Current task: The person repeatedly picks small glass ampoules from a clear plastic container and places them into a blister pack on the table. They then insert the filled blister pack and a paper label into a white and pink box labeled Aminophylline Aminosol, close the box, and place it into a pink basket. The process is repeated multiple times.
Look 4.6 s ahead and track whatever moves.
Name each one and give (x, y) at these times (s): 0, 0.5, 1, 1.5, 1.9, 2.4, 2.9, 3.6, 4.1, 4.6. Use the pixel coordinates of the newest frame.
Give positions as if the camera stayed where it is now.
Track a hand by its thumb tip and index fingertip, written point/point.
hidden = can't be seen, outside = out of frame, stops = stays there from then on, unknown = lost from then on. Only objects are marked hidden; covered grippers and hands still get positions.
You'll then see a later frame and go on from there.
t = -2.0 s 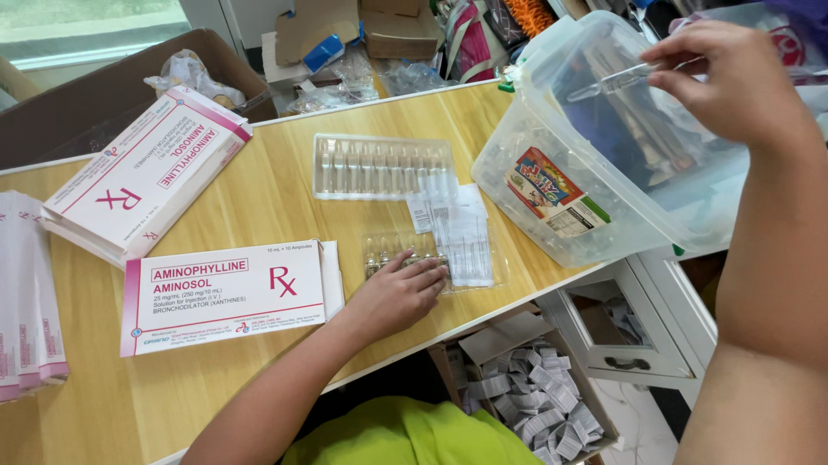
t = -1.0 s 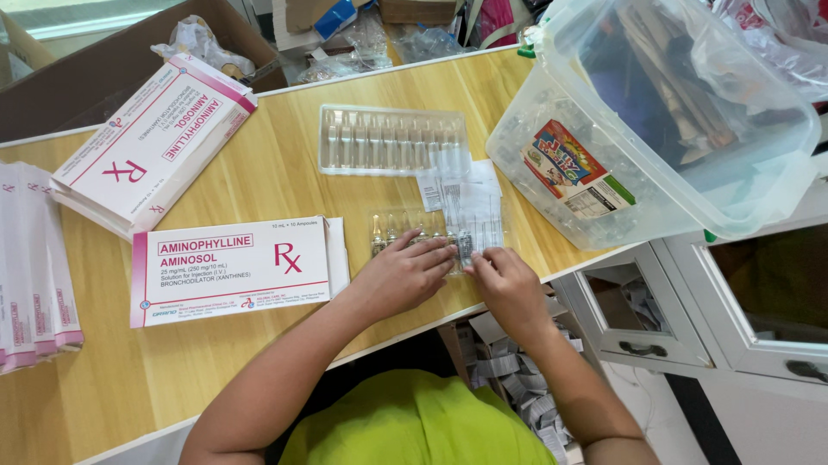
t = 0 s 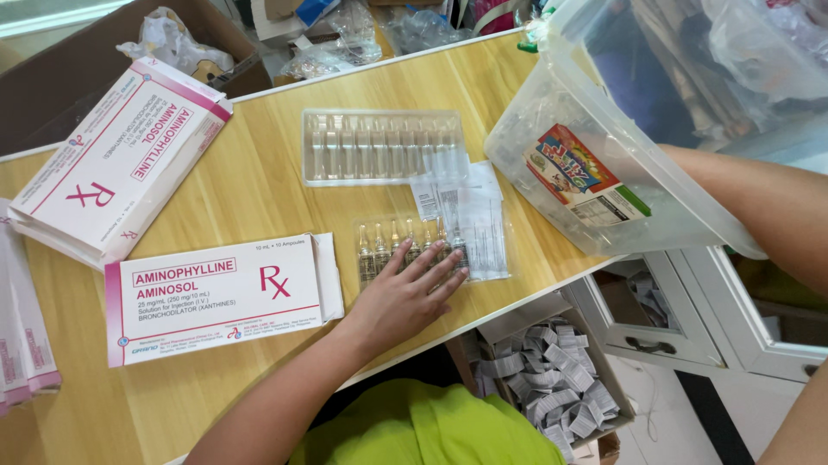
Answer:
glass ampoule: hidden (634, 65) (532, 203) (474, 243) (458, 240) stops
glass ampoule: hidden hidden hidden hidden hidden hidden hidden (671, 112) (486, 228) (476, 240)
left hand: (446, 310)/(462, 271) (446, 292)/(462, 253) (447, 289)/(460, 250) (446, 293)/(460, 254) (466, 296)/(481, 253) (457, 310)/(470, 264) (454, 308)/(468, 262) (454, 296)/(466, 248) stops
right hand: (589, 178)/(581, 175) (646, 70)/(637, 59) (553, 219)/(561, 202) (474, 266)/(480, 251) (749, 74)/(748, 68) (587, 169)/(577, 166) (584, 175)/(576, 169) (688, 116)/(687, 51) (490, 234)/(482, 200) (480, 234)/(479, 194)

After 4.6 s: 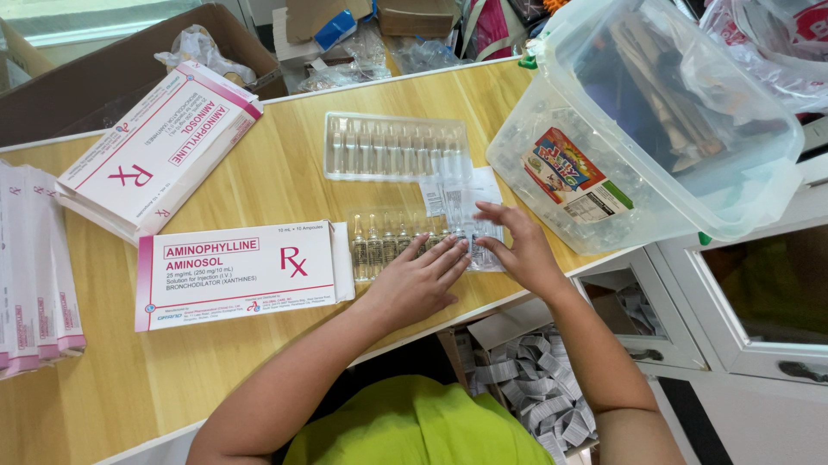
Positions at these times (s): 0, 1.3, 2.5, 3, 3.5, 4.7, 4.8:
glass ampoule: (446, 235) (446, 235) (446, 235) (446, 235) (437, 249) (438, 268) (438, 268)
glass ampoule: (461, 236) (461, 236) (461, 236) (461, 236) (451, 253) (452, 269) (452, 269)
glass ampoule: (476, 244) (472, 240) (472, 240) (472, 240) (464, 258) (465, 270) (465, 270)
glass ampoule: hidden hidden (493, 238) (487, 243) (477, 262) (480, 270) (480, 270)
folded paper leaflet: (475, 217) (475, 217) (475, 217) (475, 217) (475, 221) (474, 229) (469, 234)
left hand: (454, 302)/(466, 255) (465, 325)/(479, 279) (459, 306)/(475, 262) (458, 308)/(475, 263) (446, 293)/(445, 292) (446, 238)/(417, 185) (445, 238)/(431, 196)
right hand: (479, 241)/(480, 203) (579, 192)/(572, 187) (493, 226)/(484, 204) (488, 239)/(489, 217) (487, 211)/(490, 190) (512, 226)/(523, 221) (507, 226)/(521, 218)

